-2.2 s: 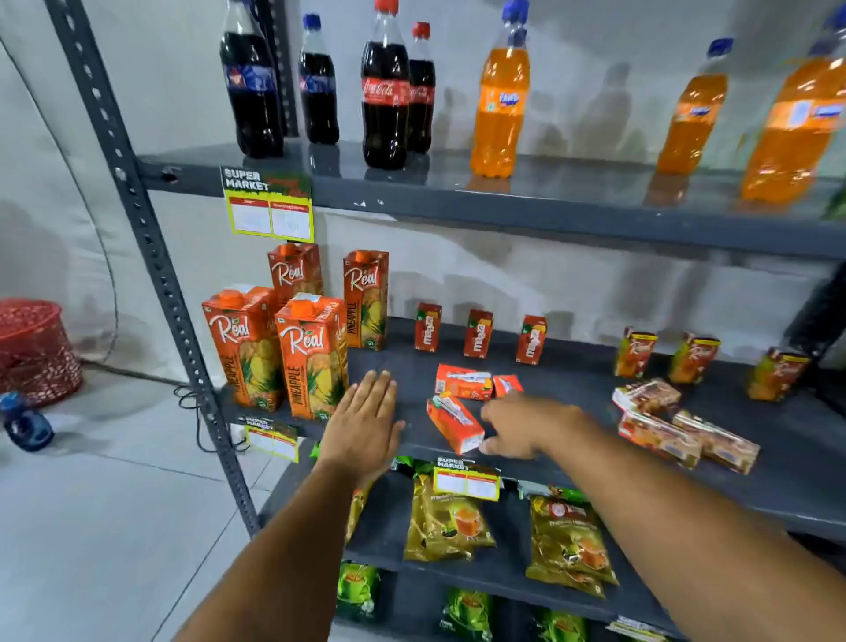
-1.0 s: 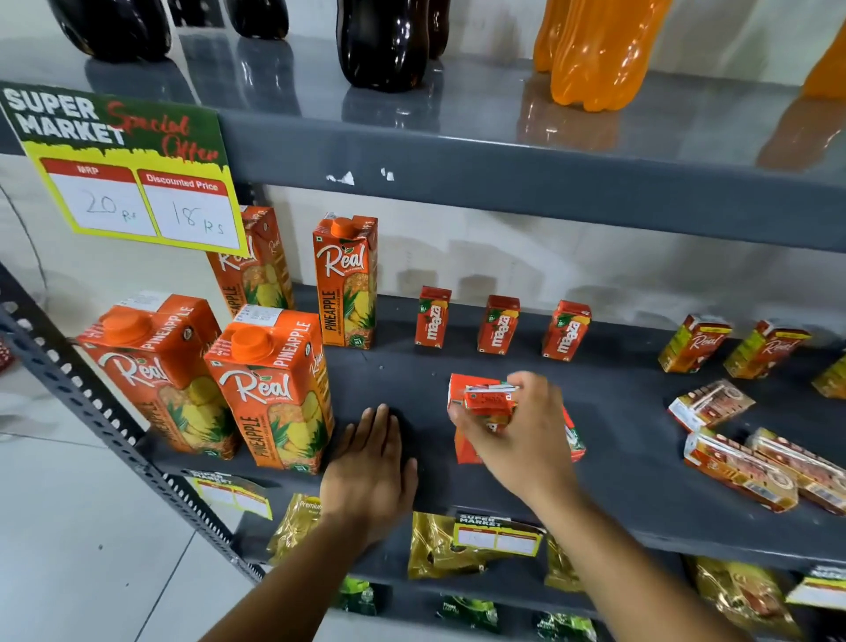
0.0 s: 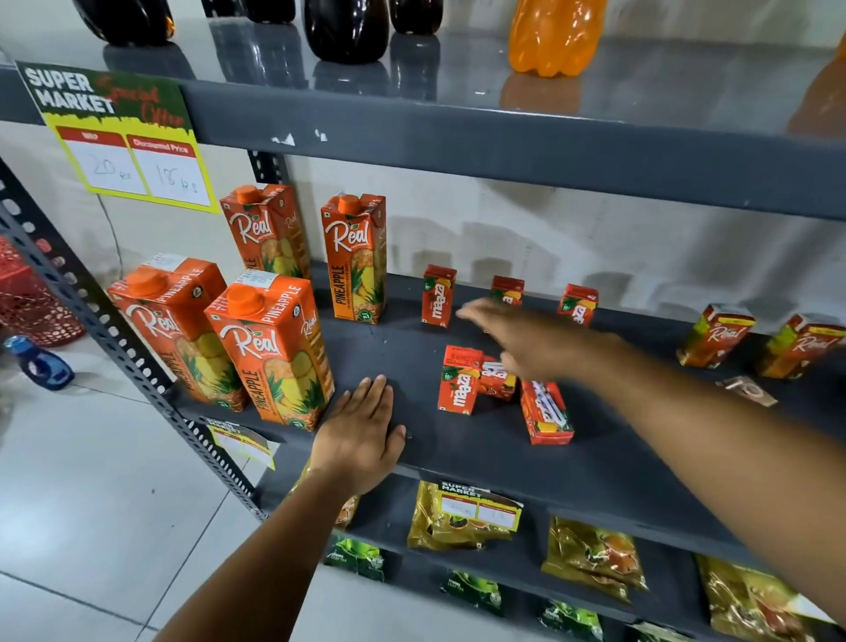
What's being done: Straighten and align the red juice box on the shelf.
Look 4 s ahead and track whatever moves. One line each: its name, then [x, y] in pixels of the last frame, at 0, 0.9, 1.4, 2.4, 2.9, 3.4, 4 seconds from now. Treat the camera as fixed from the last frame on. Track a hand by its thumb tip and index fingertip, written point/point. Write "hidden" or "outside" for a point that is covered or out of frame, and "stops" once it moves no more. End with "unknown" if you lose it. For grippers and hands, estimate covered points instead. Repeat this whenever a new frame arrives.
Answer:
small red Maaza juice box: [546, 410] [571, 387] [584, 401] [576, 404] stops
small red Maaza juice box: [497, 379] [497, 379] [497, 379] [490, 377] [489, 340] [499, 310] [517, 360]
right hand: [510, 355]/[462, 315] [596, 397]/[575, 363] [601, 370]/[546, 354] [501, 392]/[499, 357] [499, 364]/[511, 324] [501, 343]/[530, 292] [543, 342]/[502, 328]

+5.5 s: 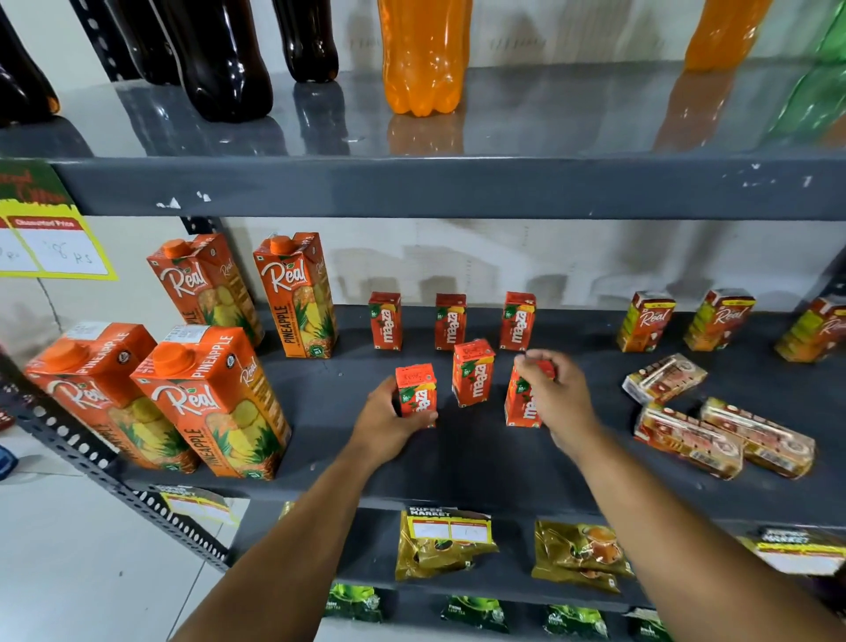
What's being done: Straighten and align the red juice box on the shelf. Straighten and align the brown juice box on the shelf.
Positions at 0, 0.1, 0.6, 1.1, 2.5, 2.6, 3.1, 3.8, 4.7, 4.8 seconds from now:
small red Maaza juice box: [416, 393] [420, 384] [441, 374] [436, 375] [440, 382] stops
small red Maaza juice box: [526, 393] [523, 389] [504, 373] stops
small brown Real juice box: [757, 437] [757, 437] [757, 437] [757, 437] outside outside outside outside stops
small brown Real juice box: [687, 441] [687, 441] [687, 441] [687, 441] [687, 441] [687, 441] [687, 441] [663, 427] [725, 400] [721, 402]
left hand: [436, 416]/[417, 384] [440, 411]/[423, 382] [457, 402]/[442, 368] [460, 413]/[450, 372] [609, 453]/[573, 414] [609, 453]/[574, 414] [626, 459]/[575, 415] [618, 453]/[576, 414] stops
right hand: [517, 355]/[525, 355] [518, 347]/[525, 351] [494, 343]/[499, 347] [491, 343]/[493, 347] [790, 401]/outside [792, 398]/outside [844, 387]/[804, 363] [675, 458]/[676, 424] [753, 411]/[722, 374] [757, 409]/[720, 390]

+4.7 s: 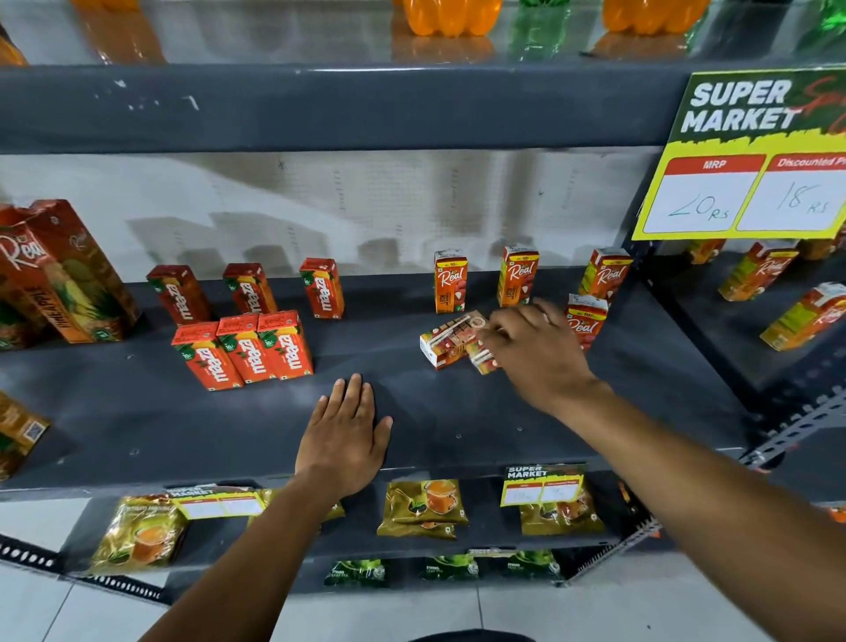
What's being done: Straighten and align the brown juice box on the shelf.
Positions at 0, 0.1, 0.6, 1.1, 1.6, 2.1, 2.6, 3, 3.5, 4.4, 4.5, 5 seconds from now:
small brown Real juice box: [484, 352] [485, 355] [506, 344] [497, 335] [488, 326] [507, 346] [511, 350] [515, 342] stops
small brown Real juice box: [449, 339] [449, 339] [449, 339] [449, 339] [449, 339] [449, 339] [449, 339] [449, 339] [419, 346] [432, 337] stops
right hand: [509, 360]/[484, 327] [516, 358]/[489, 343] [542, 326]/[476, 286] unknown

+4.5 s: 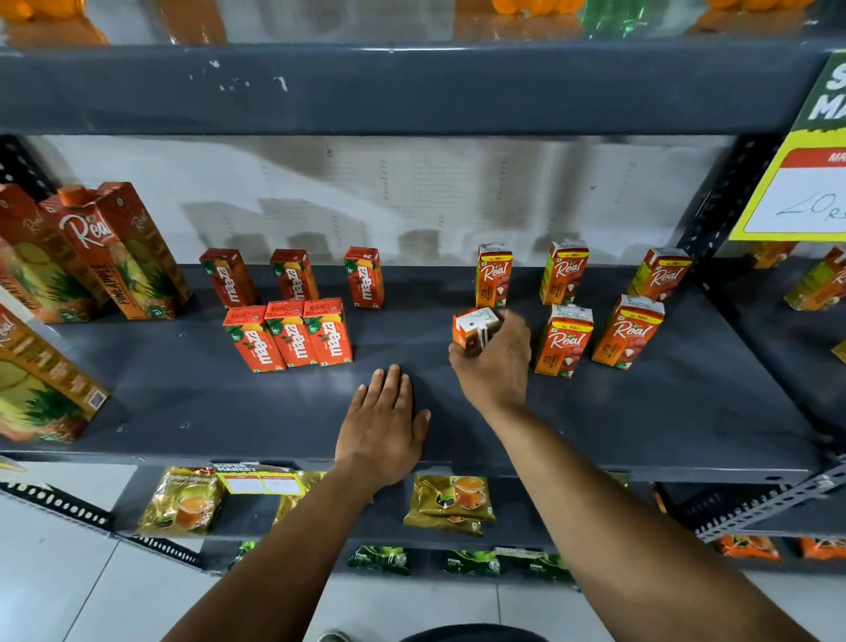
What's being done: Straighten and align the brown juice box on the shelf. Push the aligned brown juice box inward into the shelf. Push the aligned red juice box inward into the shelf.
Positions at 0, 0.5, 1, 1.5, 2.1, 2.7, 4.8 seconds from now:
small brown Real juice box: [628, 331] [628, 331] [628, 331] [639, 332] [629, 337] [621, 334] [599, 396]
small brown Real juice box: [564, 340] [564, 340] [564, 340] [564, 340] [582, 337] [565, 338] [606, 415]
small brown Real juice box: [476, 330] [476, 332] [479, 338] [481, 338] [529, 336] [513, 340] [573, 416]
left hand: [425, 406]/[405, 368] [425, 405]/[405, 369] [433, 387]/[405, 358] [470, 309]/[481, 317] [536, 309]/[530, 321] [537, 391]/[518, 331] [252, 381]/[203, 314]
right hand: [454, 348]/[496, 309] [464, 343]/[488, 311] [569, 395]/[588, 357] [646, 293]/[636, 303] [628, 302]/[617, 317] [584, 393]/[585, 342] [363, 416]/[375, 350]

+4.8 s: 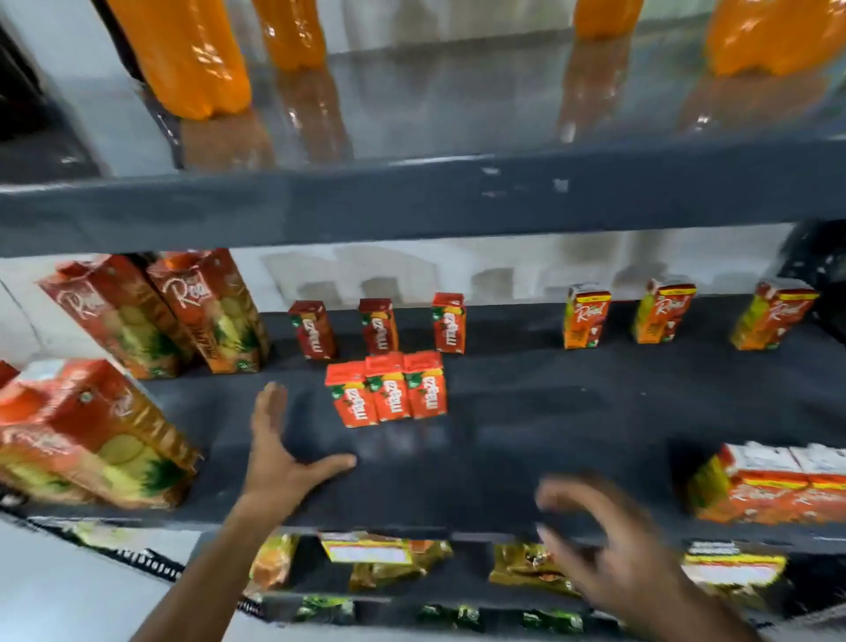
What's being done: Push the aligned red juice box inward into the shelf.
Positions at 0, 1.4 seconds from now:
small red Maaza juice box: [350, 394] [321, 465]
small red Maaza juice box: [426, 384] [416, 471]
small red Maaza juice box: [389, 387] [383, 469]
left hand: [364, 446]/[302, 373] [349, 515]/[347, 462]
right hand: [499, 489]/[509, 417] [384, 521]/[397, 481]

